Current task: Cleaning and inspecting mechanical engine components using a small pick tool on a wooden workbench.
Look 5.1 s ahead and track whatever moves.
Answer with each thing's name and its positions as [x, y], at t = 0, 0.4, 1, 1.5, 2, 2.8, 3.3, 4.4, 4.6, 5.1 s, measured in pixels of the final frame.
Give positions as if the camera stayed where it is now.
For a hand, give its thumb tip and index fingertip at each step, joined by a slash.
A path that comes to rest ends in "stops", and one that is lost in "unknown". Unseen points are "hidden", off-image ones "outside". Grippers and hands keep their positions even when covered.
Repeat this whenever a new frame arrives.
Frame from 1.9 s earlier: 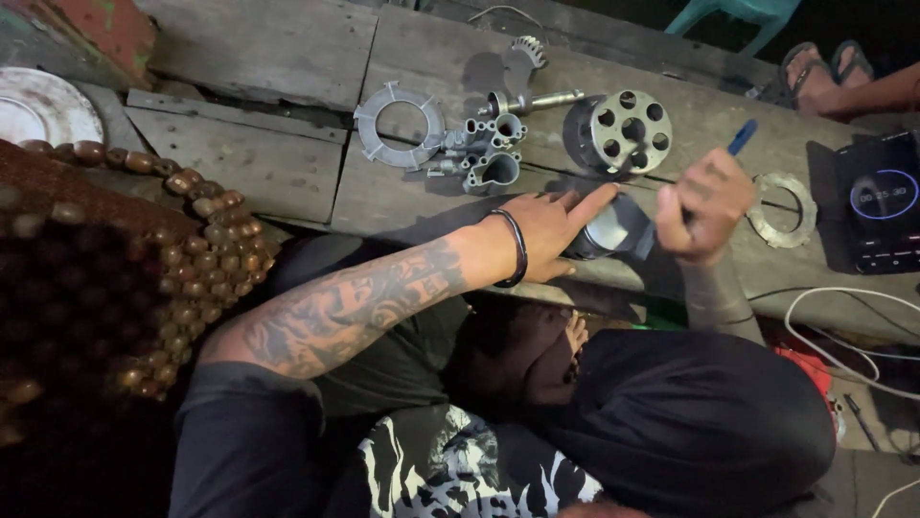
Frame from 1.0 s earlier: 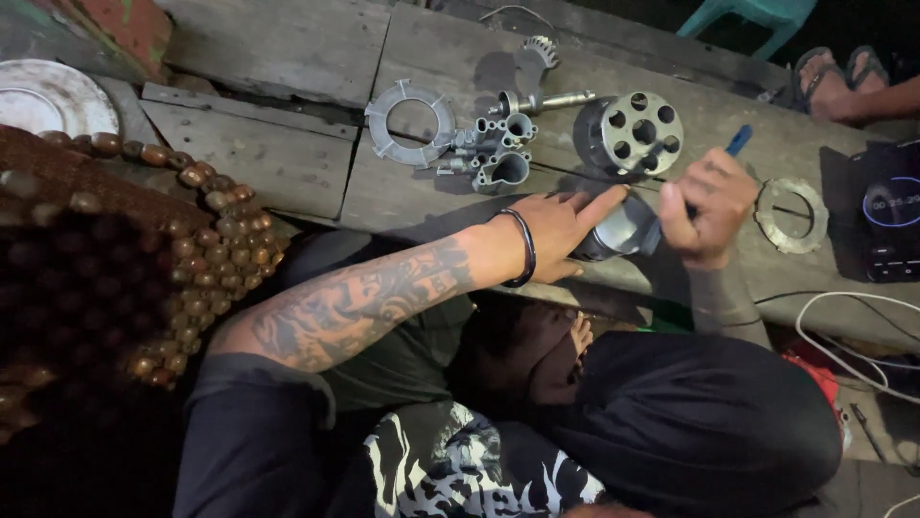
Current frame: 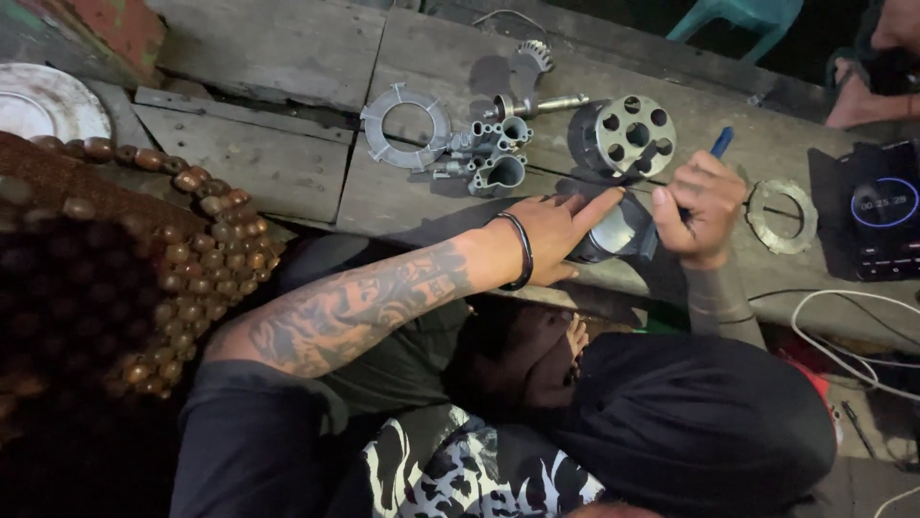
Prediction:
right hand: [655, 185]/[678, 216] [661, 178]/[682, 211] [656, 171]/[676, 208] [657, 178]/[679, 214] [658, 177]/[683, 208] [651, 194]/[675, 216] [670, 183]/[690, 209] [679, 174]/[690, 204] [670, 178]/[684, 206] [668, 177]/[680, 209]

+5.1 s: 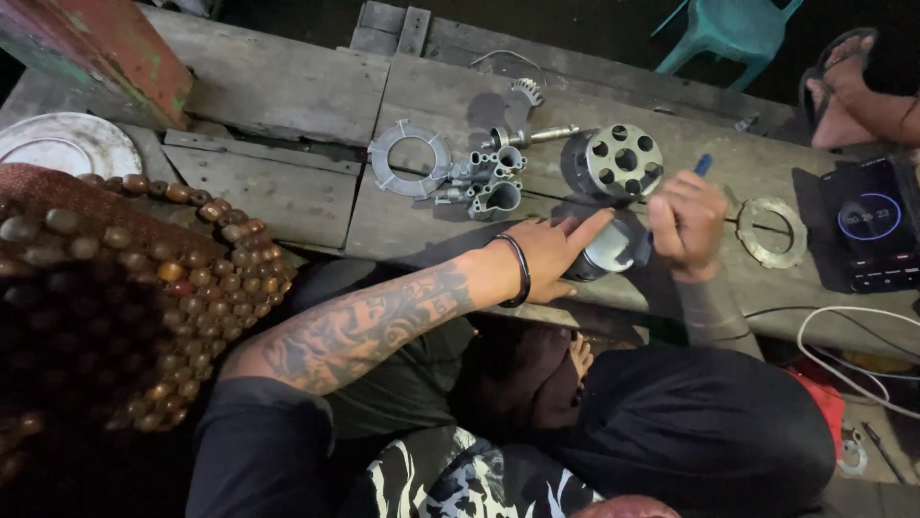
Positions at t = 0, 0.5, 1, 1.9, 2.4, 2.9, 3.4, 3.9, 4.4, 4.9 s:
blue-handled brush: [676, 209] [679, 212] [677, 209] [693, 203] [685, 205] [682, 204] [679, 205] [680, 208] [675, 213] [686, 212]
right hand: [655, 198]/[669, 229] [659, 207]/[672, 233] [660, 201]/[672, 230] [671, 192]/[686, 225] [665, 188]/[679, 223] [666, 189]/[671, 223] [660, 199]/[670, 226] [662, 203]/[671, 229] [654, 212]/[663, 233] [675, 217]/[682, 243]

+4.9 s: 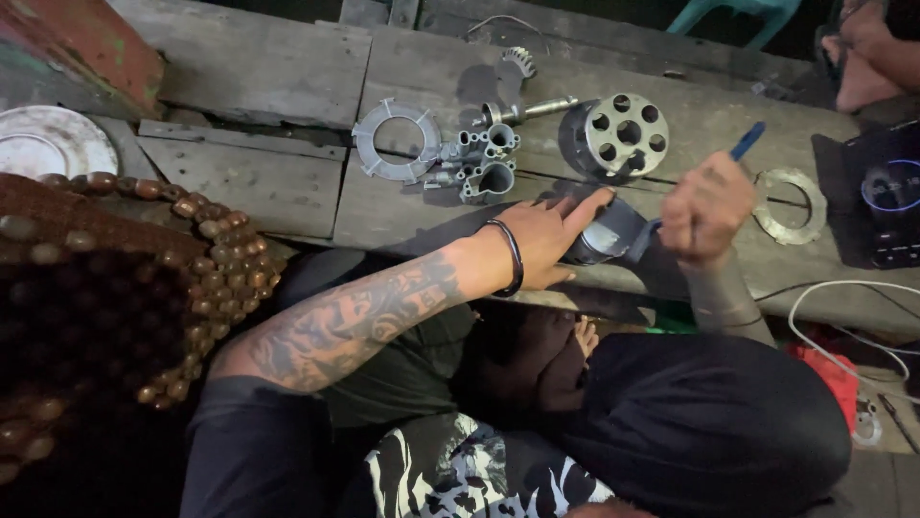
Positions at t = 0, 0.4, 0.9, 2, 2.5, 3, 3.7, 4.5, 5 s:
blue-handled brush: [696, 189] [684, 178] [680, 185] [678, 189] [677, 192] [675, 189] [690, 177] stops
right hand: [684, 195]/[692, 222] [669, 163]/[674, 196] [658, 173]/[670, 207] [661, 188]/[668, 209] [665, 202]/[660, 219] [668, 191]/[655, 218] [691, 169]/[672, 197] stops

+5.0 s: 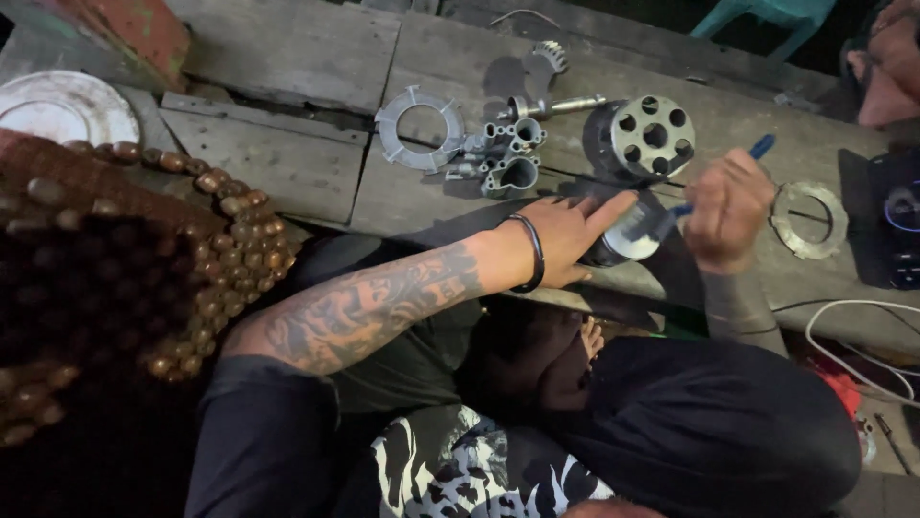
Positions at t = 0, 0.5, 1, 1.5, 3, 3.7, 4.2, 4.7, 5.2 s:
right hand: [716, 175]/[695, 206] [717, 172]/[697, 201] [716, 182]/[698, 206] [704, 176]/[682, 208] [704, 189]/[688, 215] [706, 209]/[692, 218] [669, 202]/[687, 201] [663, 183]/[685, 194] [655, 185]/[676, 199]

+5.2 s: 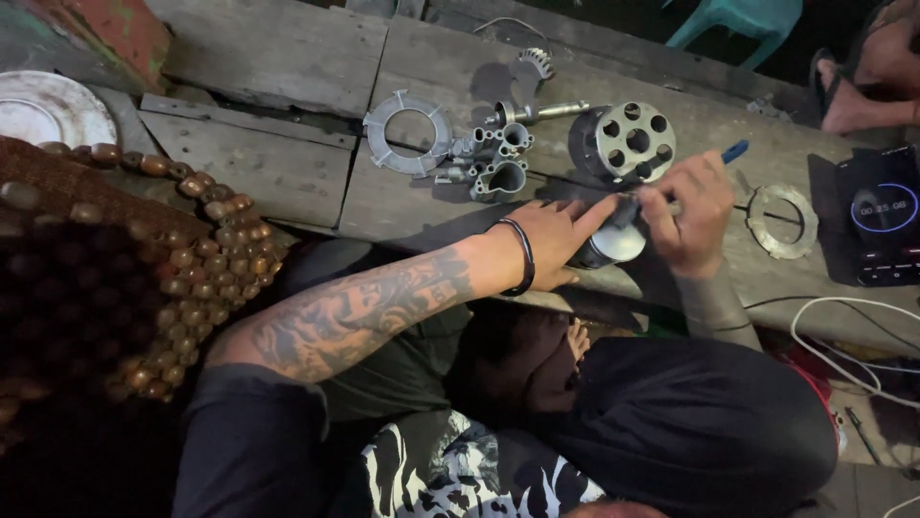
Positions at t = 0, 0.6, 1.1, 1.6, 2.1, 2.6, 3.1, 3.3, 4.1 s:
blue-handled brush: [681, 181] [684, 179] [677, 184] [698, 192] [695, 194] [696, 187] [692, 186] stops
right hand: [639, 187]/[658, 201] [645, 187]/[661, 196] [643, 196]/[659, 204] [651, 200]/[670, 217] [658, 197]/[682, 216] [661, 179]/[684, 210] [661, 178]/[679, 209] [658, 191]/[679, 219] [666, 189]/[668, 216]

